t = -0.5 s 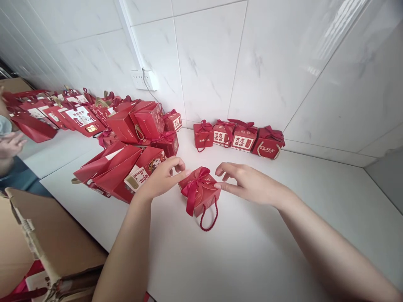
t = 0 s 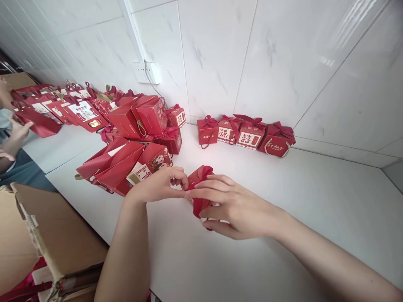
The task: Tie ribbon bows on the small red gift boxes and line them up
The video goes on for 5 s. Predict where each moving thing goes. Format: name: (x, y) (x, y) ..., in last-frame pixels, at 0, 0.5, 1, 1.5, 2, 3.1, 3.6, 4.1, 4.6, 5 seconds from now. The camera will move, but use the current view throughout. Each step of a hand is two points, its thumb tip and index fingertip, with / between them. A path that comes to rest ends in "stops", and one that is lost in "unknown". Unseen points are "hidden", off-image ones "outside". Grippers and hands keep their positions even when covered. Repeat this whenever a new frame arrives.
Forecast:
red gift box with white label and red cord handles: (203, 191) (206, 191) (205, 193) (204, 196) (204, 197) stops
left hand: (191, 195)/(185, 193) (192, 187)/(187, 191) (196, 183)/(184, 190) (200, 178)/(185, 188) (207, 191)/(181, 181) (207, 199)/(187, 194) (205, 200)/(184, 193) (194, 183)/(184, 193) (208, 190)/(205, 189) (208, 194)/(207, 196)
right hand: (205, 225)/(203, 222) (213, 235)/(219, 238) (217, 228)/(208, 232) (225, 234)/(227, 248) (230, 217)/(240, 226) (217, 189)/(227, 192) (216, 192)/(229, 192) (218, 189)/(230, 195) (216, 186)/(228, 192) (217, 187)/(228, 191)

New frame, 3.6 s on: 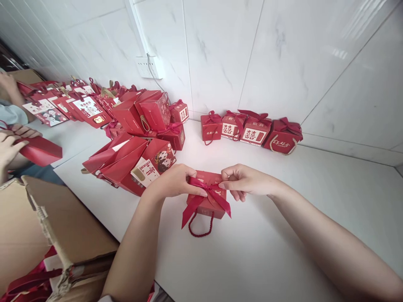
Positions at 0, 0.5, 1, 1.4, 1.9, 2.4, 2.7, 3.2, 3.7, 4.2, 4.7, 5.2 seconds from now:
left hand: (209, 195)/(188, 188) (198, 178)/(187, 188) (211, 185)/(208, 185) (212, 189)/(210, 191) (199, 187)/(199, 178) (203, 181)/(194, 190) (208, 179)/(193, 189) (209, 189)/(201, 189) (214, 189)/(199, 188) (215, 190)/(198, 187) (194, 178)/(191, 171) (192, 207)/(186, 205)
right hand: (220, 187)/(232, 188) (222, 185)/(233, 191) (220, 181)/(231, 187) (221, 183)/(232, 187) (231, 179)/(241, 191) (222, 208)/(241, 214) (224, 211)/(238, 216) (225, 205)/(242, 212) (236, 204)/(243, 213) (238, 206)/(245, 215) (241, 188)/(239, 186) (227, 191)/(234, 190)

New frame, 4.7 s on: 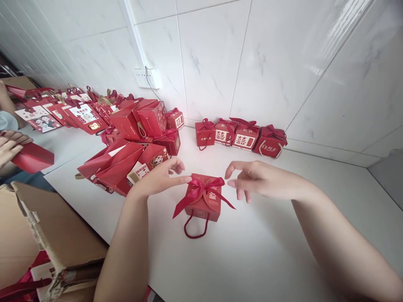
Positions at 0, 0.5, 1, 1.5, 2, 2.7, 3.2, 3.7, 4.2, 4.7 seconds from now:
red gift box with white label and red cord handles: (204, 197) (204, 197) (205, 198) (211, 198) (212, 198) (211, 201) (213, 200) (213, 201) (212, 201) (213, 204)
left hand: (189, 181)/(186, 174) (187, 208)/(181, 207) (190, 204)/(180, 209) (195, 210)/(184, 211) (194, 209)/(182, 209) (189, 212)/(180, 213) (215, 188)/(212, 189) (214, 194)/(212, 195) (199, 174)/(200, 169) (203, 185)/(190, 194)
right hand: (231, 188)/(230, 187) (219, 190)/(226, 190) (217, 188)/(225, 198) (221, 189)/(229, 196) (224, 189)/(232, 195) (224, 193)/(232, 198) (224, 187)/(232, 190) (223, 189)/(233, 193) (225, 174)/(221, 173) (224, 188)/(235, 189)

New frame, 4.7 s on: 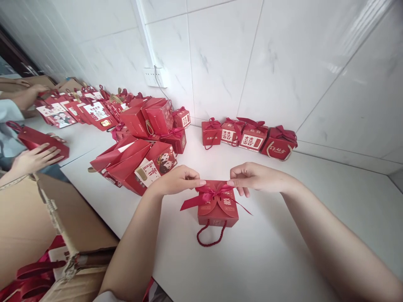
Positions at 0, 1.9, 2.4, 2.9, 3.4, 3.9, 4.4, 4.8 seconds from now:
red gift box with white label and red cord handles: (217, 202) (213, 176) (197, 171) (186, 161) (207, 174) (213, 191) (216, 199) (225, 191)
right hand: (228, 187)/(240, 189) (224, 181)/(223, 169) (235, 175)/(232, 169) (234, 178)/(228, 175) (245, 174)/(231, 170) (253, 170)/(236, 168) (251, 170)/(239, 170) (238, 174)/(238, 168)

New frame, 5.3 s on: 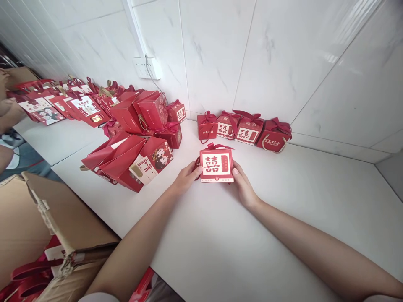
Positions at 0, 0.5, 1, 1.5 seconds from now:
red gift box with white label and red cord handles: (216, 164) (196, 164) (196, 165) (202, 168)
left hand: (203, 166)/(207, 165) (177, 158)/(175, 147) (201, 152)/(183, 142) (203, 173)/(208, 143)

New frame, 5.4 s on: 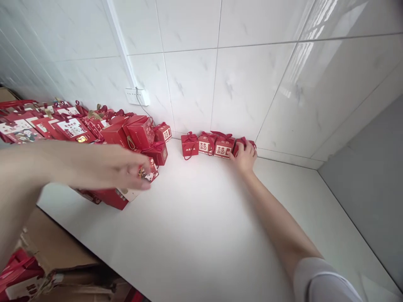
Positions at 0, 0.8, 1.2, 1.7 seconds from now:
red hexagonal gift box with gold cord handles: (246, 151) (239, 170) (233, 172) (195, 185)
left hand: (139, 159)/(131, 156) (181, 176)/(181, 180) (179, 179)/(178, 181) (185, 177)/(186, 171)
right hand: (230, 152)/(238, 144) (238, 154)/(251, 146) (240, 162)/(242, 164) (212, 181)/(207, 179)

